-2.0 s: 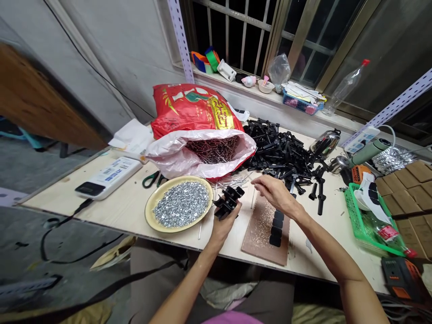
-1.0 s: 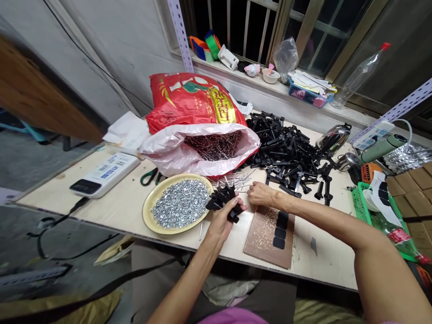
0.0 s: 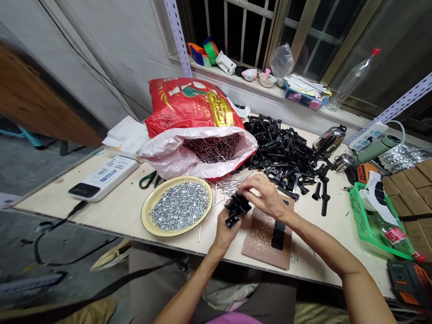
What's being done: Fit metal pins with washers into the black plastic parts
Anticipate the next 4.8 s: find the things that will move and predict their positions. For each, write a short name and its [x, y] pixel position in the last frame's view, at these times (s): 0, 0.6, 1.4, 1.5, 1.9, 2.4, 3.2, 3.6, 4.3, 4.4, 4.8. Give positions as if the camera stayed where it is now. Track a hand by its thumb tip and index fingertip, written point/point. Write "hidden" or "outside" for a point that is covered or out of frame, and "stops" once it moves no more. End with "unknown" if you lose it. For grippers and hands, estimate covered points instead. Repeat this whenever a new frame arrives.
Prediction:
bunch of black plastic parts: [236, 207] [226, 201] [234, 198] [233, 199] [231, 198] [232, 200] [230, 195] [239, 196] [232, 197] [232, 194] [237, 190]
thin metal pin: hidden hidden [245, 184] [244, 194] hidden hidden hidden hidden hidden hidden hidden
thin metal pin: hidden hidden hidden hidden hidden hidden [251, 180] [253, 192] hidden hidden hidden
thin metal pin: hidden hidden hidden hidden hidden hidden hidden hidden hidden [244, 188] [254, 191]
left hand: [243, 212]/[238, 209] [240, 205]/[235, 204] [244, 205]/[238, 203] [244, 204]/[238, 202] [242, 204]/[237, 202] [244, 204]/[240, 200] [241, 199]/[235, 197] [238, 203]/[237, 194] [238, 198]/[234, 196] [236, 197]/[232, 195] [239, 199]/[235, 194]
right hand: [240, 192]/[235, 191] [252, 174]/[249, 175] [255, 189]/[248, 183] [253, 193]/[249, 196] [253, 193]/[254, 197] [242, 191]/[243, 192] [260, 180]/[256, 182] [266, 188]/[257, 181] [245, 191]/[244, 196] [249, 190]/[245, 193] [272, 183]/[262, 183]

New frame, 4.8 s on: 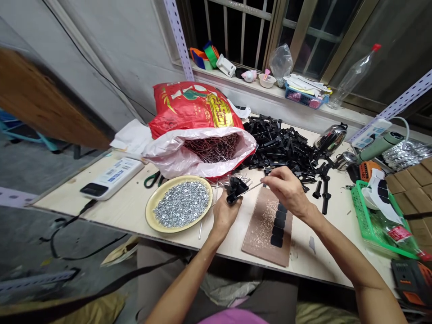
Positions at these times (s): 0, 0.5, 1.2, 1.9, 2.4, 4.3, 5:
bunch of black plastic parts: [236, 189] [241, 189] [248, 181] [245, 181] [234, 180] hidden [225, 182]
black plastic part: hidden hidden hidden hidden hidden [272, 179] [247, 185]
left hand: [239, 197]/[235, 193] [250, 199]/[245, 197] [256, 184]/[252, 187] [254, 186]/[249, 183] [244, 181]/[240, 176] unknown
right hand: [269, 180]/[260, 181] [261, 184]/[256, 166] [251, 190]/[248, 177] [248, 187]/[243, 175] [241, 191]/[239, 176] [260, 174]/[258, 176] [236, 190]/[243, 192]

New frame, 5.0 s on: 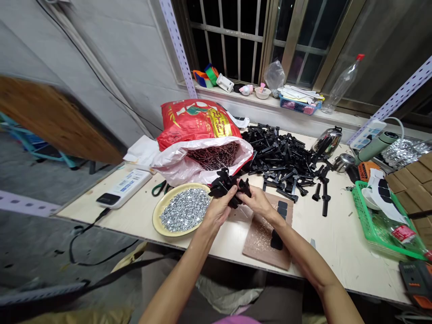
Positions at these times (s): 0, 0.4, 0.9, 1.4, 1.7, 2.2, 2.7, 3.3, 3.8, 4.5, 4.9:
bunch of black plastic parts: [223, 186] [226, 191] [217, 192] [217, 190] [227, 189] [236, 196] [235, 199] [227, 190] [237, 191] [232, 193] [232, 193]
black plastic part: [244, 188] [248, 195] [270, 182] [265, 184] [252, 191] [264, 180] [263, 184] [266, 182] [251, 186] [245, 189] [251, 191]
left hand: [238, 184]/[236, 180] [241, 193]/[236, 189] [235, 191]/[229, 189] [241, 194]/[237, 193] [244, 194]/[242, 188] [247, 202]/[244, 202] [249, 206]/[243, 212] [242, 194]/[240, 196] [246, 194]/[241, 192] [214, 201]/[216, 194] [187, 208]/[190, 213]
right hand: [234, 193]/[240, 195] [241, 195]/[243, 195] [259, 179]/[260, 183] [251, 182]/[250, 185] [241, 191]/[240, 186] [251, 179]/[250, 177] [248, 181]/[251, 183] [253, 181]/[250, 184] [245, 192]/[246, 184] [243, 202]/[243, 205] [245, 191]/[240, 193]

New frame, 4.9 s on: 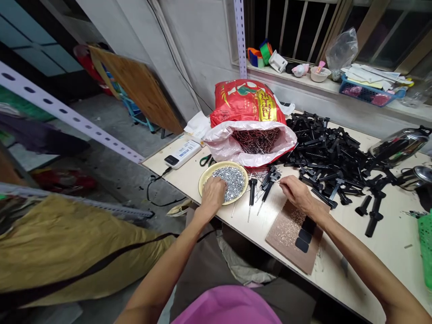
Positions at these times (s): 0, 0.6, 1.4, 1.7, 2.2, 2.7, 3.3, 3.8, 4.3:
black plastic part: [287, 186] [268, 200] [305, 216] [312, 219] [311, 224] [312, 224] [310, 226] [318, 230] [345, 233]
small silver washer: hidden [247, 185] [278, 200] [284, 204] [289, 208] [291, 210] [290, 211] hidden hidden
left hand: [224, 186]/[226, 191] [247, 183]/[244, 184] [281, 199]/[275, 200] [288, 204]/[281, 201] [293, 208]/[285, 206] [295, 209]/[286, 208] [295, 208]/[285, 208] [299, 210]/[291, 210] [297, 214]/[298, 211]
right hand: [281, 185]/[275, 186] [260, 198]/[248, 190] [288, 205]/[281, 204] [294, 207]/[288, 207] [293, 210]/[291, 212] [292, 210]/[290, 210] [290, 213]/[290, 211] [305, 216]/[299, 214] [329, 221]/[324, 219]

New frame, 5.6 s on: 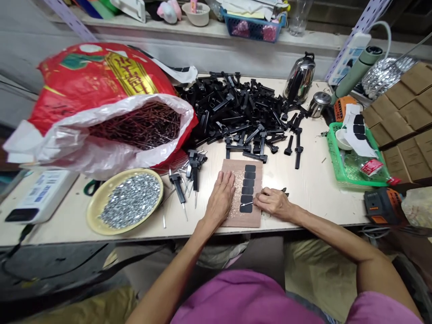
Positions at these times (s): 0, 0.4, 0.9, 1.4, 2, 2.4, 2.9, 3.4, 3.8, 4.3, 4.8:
black plastic part: [271, 196] [252, 250] hidden hidden hidden hidden hidden hidden hidden hidden hidden
black plastic part: hidden hidden [189, 169] [193, 206] [194, 184] [175, 184] [196, 181] [228, 184] [235, 185] [247, 182] [249, 183]
small silver washer: hidden hidden hidden hidden hidden [127, 189] [149, 182] [194, 182] [202, 181] [209, 179] [212, 177]
left hand: [232, 189]/[234, 176] [200, 180]/[199, 174] [192, 174]/[190, 175] [163, 196]/[179, 195] [132, 191]/[142, 191] [112, 185]/[127, 186] [140, 181]/[153, 181] [193, 181]/[193, 181] [204, 178]/[201, 181] [207, 175]/[204, 178] [211, 174]/[208, 177]
right hand: [255, 202]/[253, 205] [236, 244]/[240, 251] [220, 234]/[212, 247] [194, 210]/[176, 213] [177, 186]/[174, 186] [154, 188]/[150, 186] [178, 182]/[176, 180] [208, 181]/[210, 184] [217, 184]/[216, 180] [224, 176]/[225, 181] [224, 176]/[228, 180]

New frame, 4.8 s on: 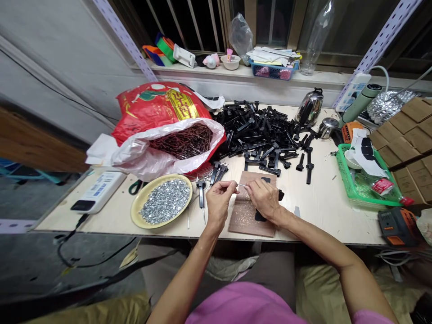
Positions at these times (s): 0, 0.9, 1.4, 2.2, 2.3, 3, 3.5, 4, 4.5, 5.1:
black plastic part: [266, 193] [266, 195] [269, 191] [269, 192] [268, 194] [272, 183] [290, 184] [286, 207] [289, 187] [278, 222]
left hand: [236, 182]/[233, 184] [238, 181]/[235, 184] [237, 179]/[234, 184] [242, 184]/[237, 187] [242, 184]/[237, 187] [239, 184]/[239, 183] [249, 201]/[248, 187] [247, 201]/[247, 186] [245, 200]/[246, 186] [232, 194]/[232, 188]
right hand: [245, 185]/[247, 190] [245, 184]/[247, 189] [249, 183]/[249, 186] [248, 187]/[247, 189] [247, 187]/[246, 189] [261, 183]/[259, 184] [278, 180]/[278, 182] [272, 199]/[272, 204] [273, 188]/[274, 193] [262, 222]/[265, 228]

